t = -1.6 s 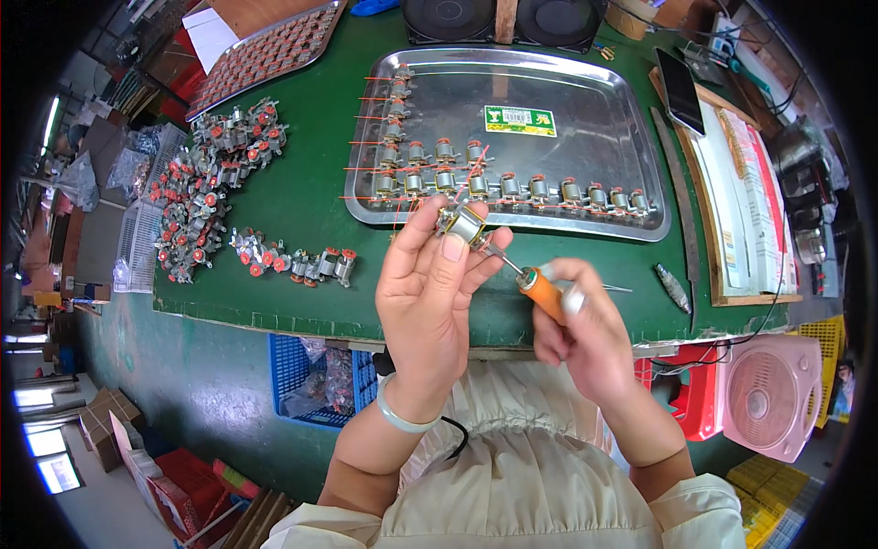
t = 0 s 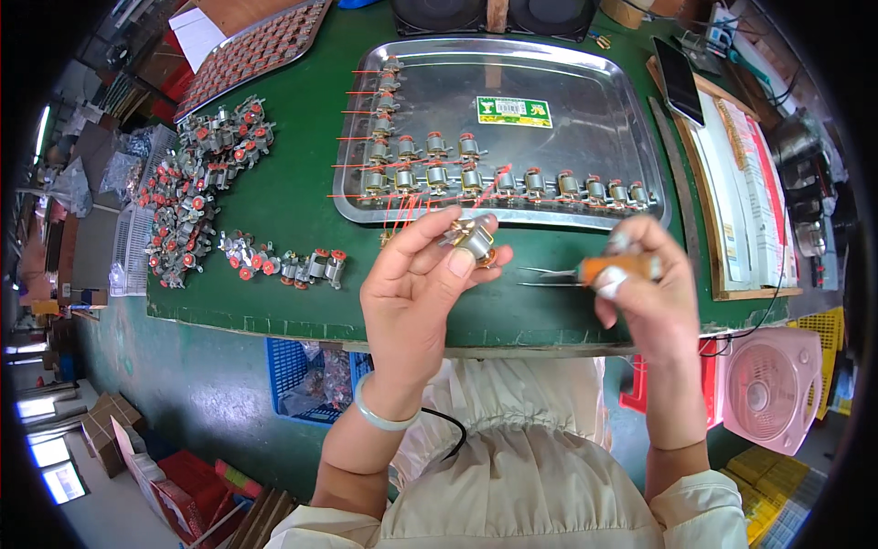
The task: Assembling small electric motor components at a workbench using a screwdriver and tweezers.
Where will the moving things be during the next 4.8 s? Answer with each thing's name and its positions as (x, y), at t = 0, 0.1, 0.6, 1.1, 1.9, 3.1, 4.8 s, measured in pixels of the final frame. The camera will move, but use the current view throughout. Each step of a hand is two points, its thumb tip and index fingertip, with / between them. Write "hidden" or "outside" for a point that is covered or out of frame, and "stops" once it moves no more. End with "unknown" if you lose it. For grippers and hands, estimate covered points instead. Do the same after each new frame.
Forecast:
small silver motor with brass bracket and red wire: (475, 240) (508, 271) (511, 279) (511, 281) (515, 275) (518, 276) (544, 264)
orange-handled screwdriver: (604, 270) (628, 262) (568, 221) (551, 221) (552, 210) (558, 217) (623, 248)
left hand: (450, 253)/(440, 201) (498, 286)/(500, 243) (506, 299)/(511, 262) (504, 299)/(512, 262) (511, 291)/(515, 259) (513, 291)/(518, 259) (515, 241)/(539, 226)
right hand: (604, 264)/(609, 244) (623, 262)/(636, 206) (568, 230)/(581, 151) (565, 229)/(558, 142) (559, 191)/(557, 138) (573, 212)/(567, 144) (588, 239)/(580, 222)

